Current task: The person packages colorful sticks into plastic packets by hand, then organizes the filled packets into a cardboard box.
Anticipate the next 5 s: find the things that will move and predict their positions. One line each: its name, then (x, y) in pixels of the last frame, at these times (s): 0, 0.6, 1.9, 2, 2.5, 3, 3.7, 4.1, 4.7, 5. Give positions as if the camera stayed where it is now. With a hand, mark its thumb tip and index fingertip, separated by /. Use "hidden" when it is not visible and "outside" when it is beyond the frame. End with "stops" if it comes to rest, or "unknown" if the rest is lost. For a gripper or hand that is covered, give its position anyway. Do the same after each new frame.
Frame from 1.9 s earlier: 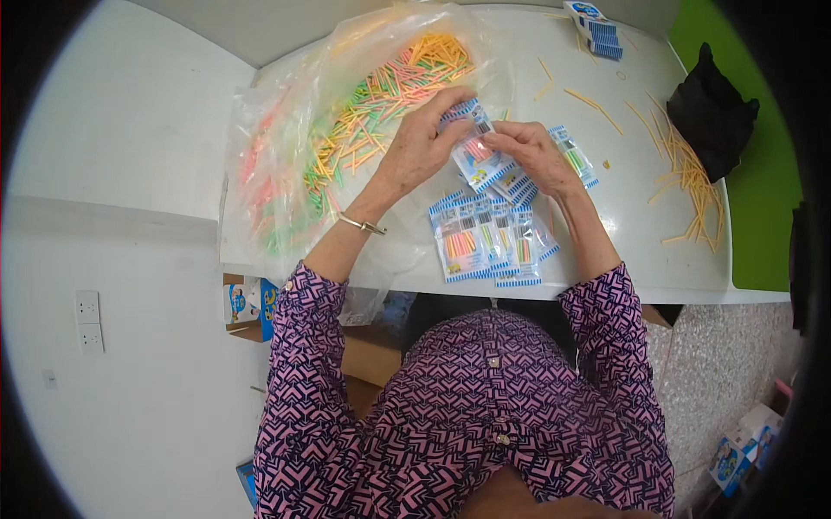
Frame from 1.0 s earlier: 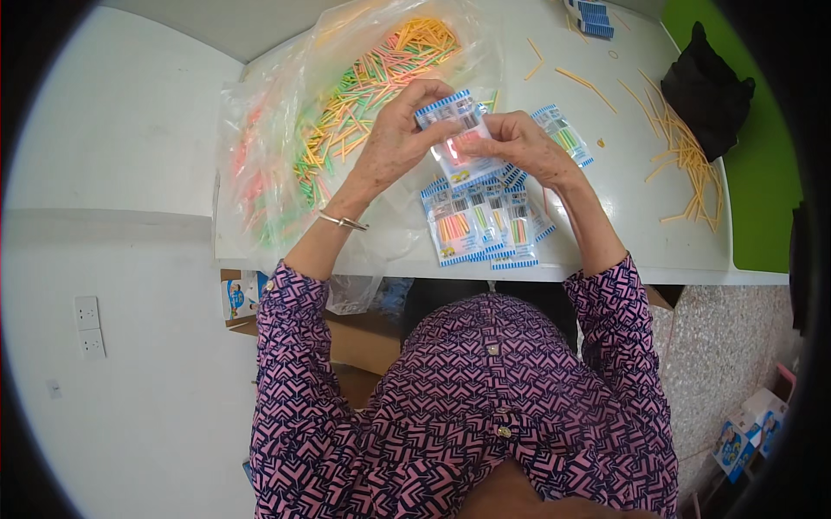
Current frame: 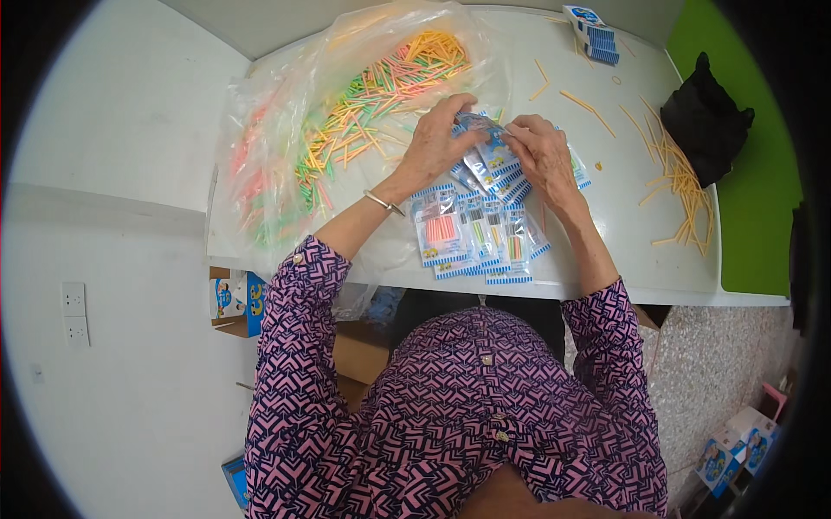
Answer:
blue-striped clear plastic packet: (491, 145) (501, 187) (482, 202) (482, 202) (482, 206) (501, 132) (488, 117) (485, 116) (484, 152) (483, 154)
bunch of pink and green sticks: hidden hidden hidden hidden (411, 106) (432, 121) (452, 124) (428, 108) (427, 92) (437, 103)
left hand: (486, 139)/(477, 107) (493, 166)/(492, 158) (420, 111)/(428, 91) (419, 112)/(427, 93) (421, 123)/(418, 112) (437, 109)/(452, 117) (456, 110)/(468, 113) (431, 96)/(442, 98) (416, 64)/(440, 75) (432, 77)/(460, 95)
right hand: (511, 141)/(509, 133) (507, 177)/(508, 182) (498, 200)/(509, 214) (497, 199)/(508, 214) (495, 204)/(509, 219) (500, 139)/(490, 140) (489, 119)/(476, 116) (495, 116)/(487, 120) (493, 150)/(488, 159) (492, 152)/(487, 162)

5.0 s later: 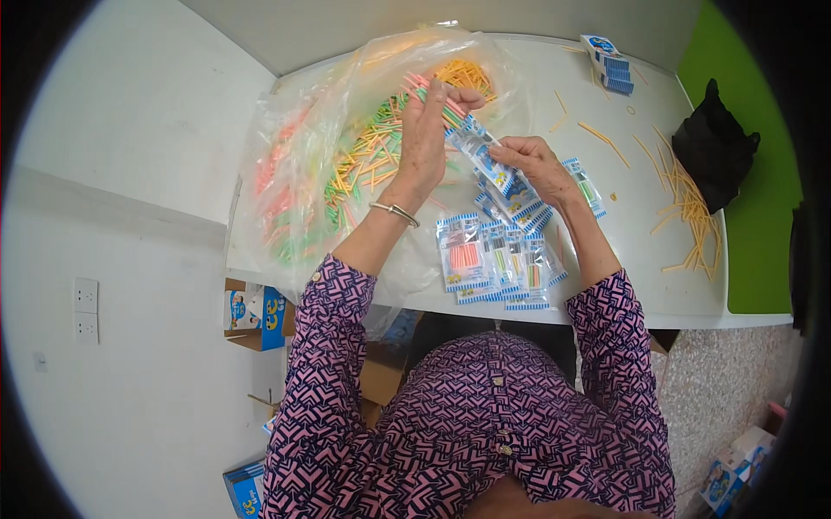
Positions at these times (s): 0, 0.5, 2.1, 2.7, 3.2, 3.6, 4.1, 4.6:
blue-striped clear plastic packet: (484, 154) (485, 156) (519, 116) (512, 118) (501, 121) (480, 134) (482, 141) (482, 149)
bunch of pink and green sticks: hidden hidden hidden hidden (393, 90) (413, 66) (445, 83) (445, 90)
left hand: (434, 77)/(462, 95) (439, 95)/(467, 100) (444, 149)/(444, 141) (417, 118)/(407, 108) (403, 106)/(396, 103) (417, 52)/(427, 58) (454, 77)/(459, 83) (464, 101)/(468, 97)
right hand: (493, 152)/(488, 162) (495, 152)/(488, 159) (536, 119)/(521, 114) (528, 121)/(514, 119) (517, 123)/(503, 123) (494, 135)/(487, 145) (495, 139)/(483, 144) (495, 148)/(481, 147)

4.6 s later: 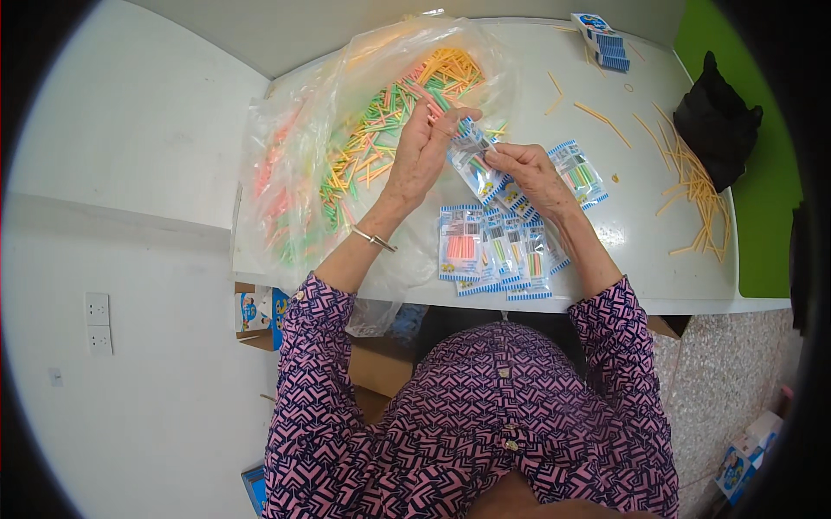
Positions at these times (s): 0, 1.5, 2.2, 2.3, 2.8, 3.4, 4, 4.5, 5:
blue-striped clear plastic packet: (475, 160) (466, 167) (452, 246) stops
blue-striped clear plastic packet: (497, 178) (497, 178) (497, 178) (494, 176) (505, 165) (491, 162) (473, 163) stops
left hand: (454, 113)/(459, 107) (478, 158)/(466, 133) (463, 199)/(454, 168) (470, 182)/(460, 154) (493, 142)/(486, 132) (479, 132)/(484, 123) (462, 143)/(463, 143) (421, 94)/(433, 80) (424, 96)/(425, 86)
right hand: (489, 158)/(476, 156) (473, 182)/(473, 188) (506, 173)/(522, 161) (508, 171)/(522, 161) (516, 156)/(517, 148) (507, 138)/(505, 130) (487, 159)/(495, 171) (494, 169)/(507, 185) (491, 167)/(507, 184)

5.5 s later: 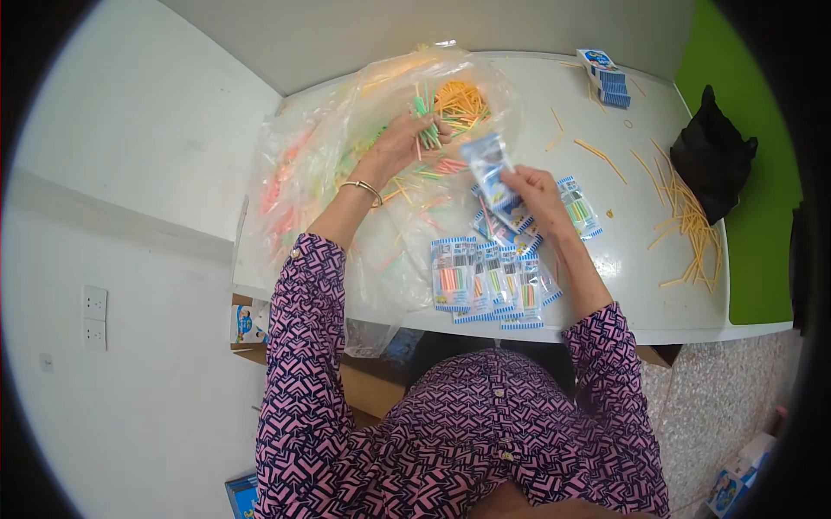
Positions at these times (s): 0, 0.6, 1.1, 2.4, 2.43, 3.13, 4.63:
blue-striped clear plastic packet: (491, 171) (475, 124) (466, 132) (485, 188) (485, 188) (490, 193) (474, 167)
bunch of mostly green sticks: (425, 123) (434, 130) (406, 117) (419, 117) (418, 116) (435, 139) (476, 171)
left hand: (431, 117)/(440, 120) (451, 127)/(454, 126) (398, 98)/(414, 100) (413, 97)/(448, 112) (415, 97)/(450, 113) (441, 126)/(470, 134) (453, 140)/(452, 123)
right hand: (502, 174)/(499, 188) (479, 126)/(467, 123) (486, 128)/(478, 135) (496, 175)/(491, 186) (497, 176)/(491, 187) (502, 180)/(490, 187) (485, 159)/(471, 150)

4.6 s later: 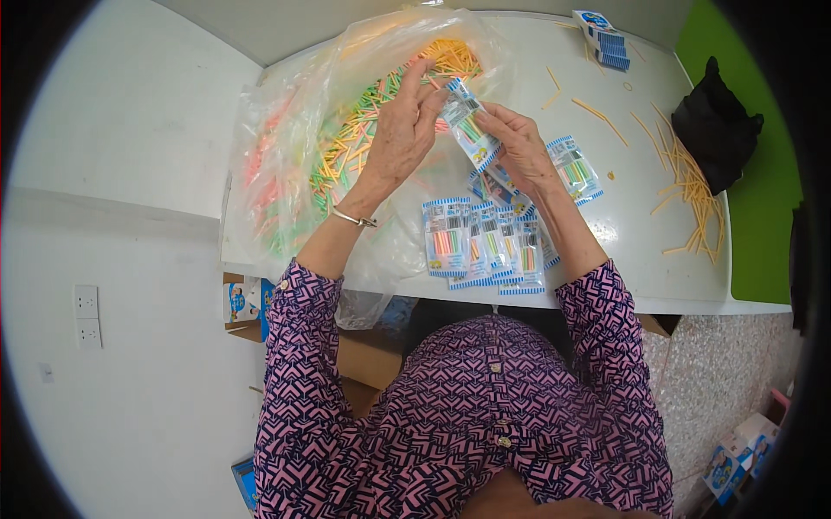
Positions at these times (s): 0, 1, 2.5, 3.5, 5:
blue-striped clear plastic packet: (469, 125) (463, 141) (436, 238) stops
blue-striped clear plastic packet: hidden hidden (495, 141) (464, 118) outside
large clear plastic bag of colorful sticks: (361, 132) (361, 132) (361, 132) (361, 132) (355, 93)
left hand: (445, 96)/(443, 79) (470, 126)/(463, 100) (490, 120)/(488, 110) (421, 86)/(416, 70) (440, 31)/(408, 24)
right hand: (480, 117)/(464, 108) (476, 153)/(466, 153) (517, 140)/(520, 123) (477, 103)/(495, 112) outside

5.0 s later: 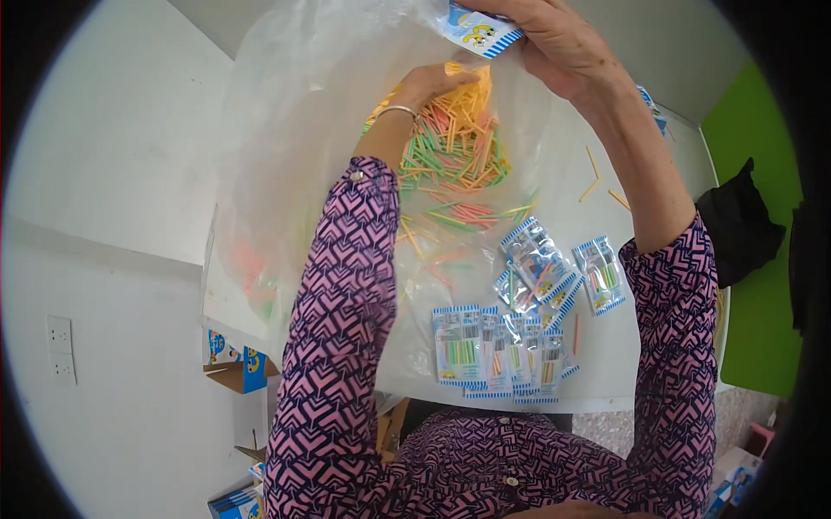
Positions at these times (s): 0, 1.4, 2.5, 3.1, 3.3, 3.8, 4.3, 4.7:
blue-striped clear plastic packet: (478, 29) (477, 37) (533, 229) (476, 293) (481, 291) (484, 164) (404, 181) (451, 207)
bunch of orange-yellow sticks: hidden hidden hidden hidden hidden (400, 214) (432, 258) (381, 194)
large clear plastic bag of colorful sticks: (383, 162) (326, 263) (375, 210) (365, 226) stops
left hand: (480, 87)/(442, 69) (305, 139)/(302, 169) (340, 90)/(340, 76) (377, 185)/(390, 165) (369, 186)/(376, 171) (399, 217)/(397, 214) (452, 241)/(460, 245) (397, 183)/(416, 193)
right hand: outside/(447, 5) (498, 8)/(482, 21) (553, 223)/(549, 232) (490, 287)/(484, 296) (495, 285)/(489, 295) (496, 169)/(478, 166) (418, 171)/(407, 178) (464, 201)/(458, 202)

